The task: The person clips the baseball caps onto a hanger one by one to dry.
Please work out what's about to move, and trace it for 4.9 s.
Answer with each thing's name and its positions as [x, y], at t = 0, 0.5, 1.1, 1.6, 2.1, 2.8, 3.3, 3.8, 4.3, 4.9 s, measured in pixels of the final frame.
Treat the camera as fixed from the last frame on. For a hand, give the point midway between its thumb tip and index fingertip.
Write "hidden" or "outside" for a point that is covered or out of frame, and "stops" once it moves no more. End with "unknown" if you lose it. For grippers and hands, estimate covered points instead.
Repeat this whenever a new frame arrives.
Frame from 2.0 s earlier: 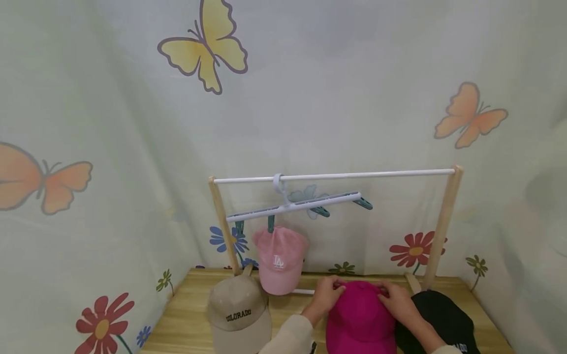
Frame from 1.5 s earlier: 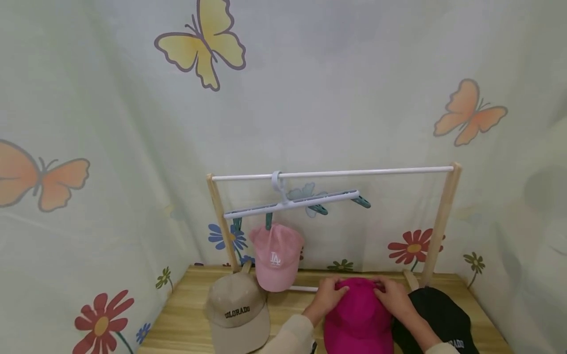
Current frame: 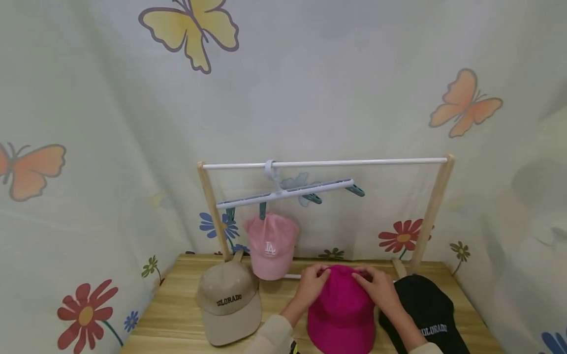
magenta baseball cap: [341, 309] [340, 308] [339, 306] [337, 305] [335, 303] [333, 299] [330, 295] [328, 293] [324, 291] [324, 289]
left hand: [334, 267] [333, 265] [331, 265] [329, 265] [328, 263] [324, 261] [322, 257] [321, 255] stops
right hand: [354, 269] [354, 267] [353, 267] [352, 266] [350, 266] [347, 263] [344, 260] stops

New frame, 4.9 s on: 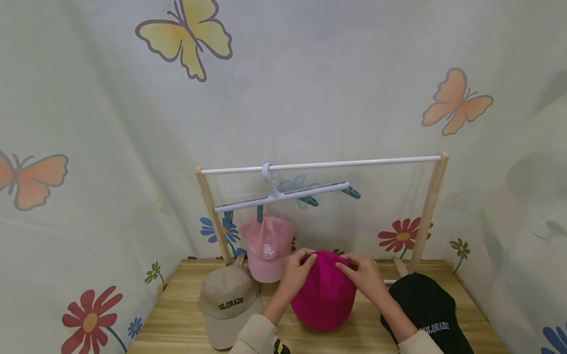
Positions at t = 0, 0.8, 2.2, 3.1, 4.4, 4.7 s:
magenta baseball cap: [323, 290] [323, 284] [322, 279] [321, 273] [321, 267] [320, 264]
left hand: [321, 252] [318, 247] [316, 242] [315, 236] [314, 231] [312, 230]
right hand: [339, 260] [336, 253] [334, 247] [333, 240] [331, 234] [330, 231]

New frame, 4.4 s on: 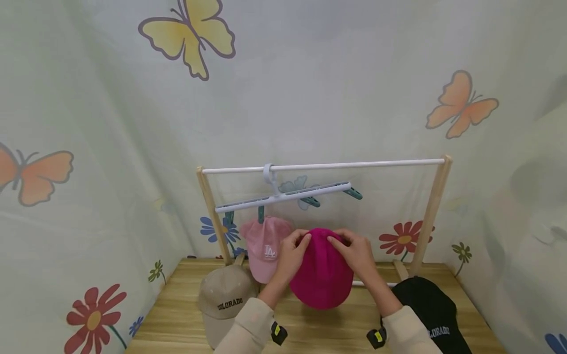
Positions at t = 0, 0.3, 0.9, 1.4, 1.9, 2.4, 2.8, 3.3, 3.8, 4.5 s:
magenta baseball cap: [322, 268] [321, 266] [320, 261] [322, 258] [325, 256] [328, 255] [330, 256] [330, 257] stops
left hand: [315, 232] [313, 231] [313, 225] [315, 222] [313, 216] [308, 202] [308, 198] [308, 197] [308, 201] [309, 204]
right hand: [332, 235] [331, 232] [330, 228] [332, 224] [334, 222] [336, 222] [336, 222] [336, 223] [334, 225] [334, 228]

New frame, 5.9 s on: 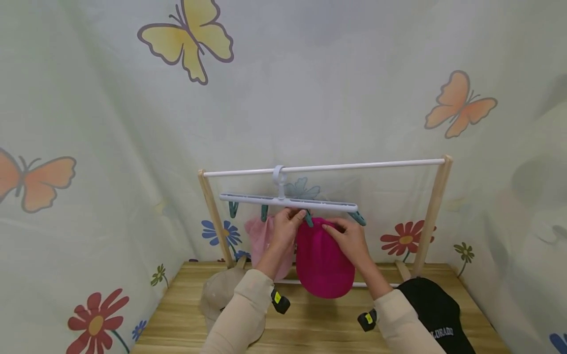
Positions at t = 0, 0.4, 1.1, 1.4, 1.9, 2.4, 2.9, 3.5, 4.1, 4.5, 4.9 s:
magenta baseball cap: [325, 259] [326, 257] [325, 258] [324, 257] [322, 256] [316, 257] [314, 257] [319, 256] stops
left hand: [310, 208] [311, 209] [310, 209] [310, 209] [309, 209] [307, 208] [306, 209] [298, 229] [311, 263] [312, 278] [312, 288]
right hand: [327, 222] [327, 222] [325, 221] [324, 220] [323, 222] [324, 225] [332, 230] [342, 239] [347, 265] [343, 284] [339, 291]

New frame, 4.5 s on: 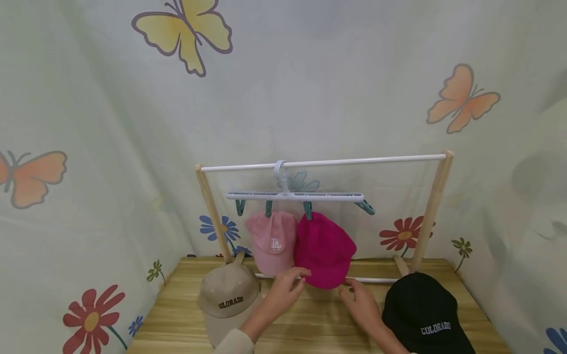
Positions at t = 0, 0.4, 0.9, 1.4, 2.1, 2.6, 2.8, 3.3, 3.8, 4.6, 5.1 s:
left hand: [312, 274] [311, 285] [314, 287] [318, 293] [316, 295] [327, 298] [332, 298] [343, 291] [358, 284] [377, 282] [390, 281]
right hand: [342, 280] [338, 287] [341, 286] [345, 285] [349, 278] [368, 280] [372, 279] [387, 275] [395, 270] [412, 269] [421, 271]

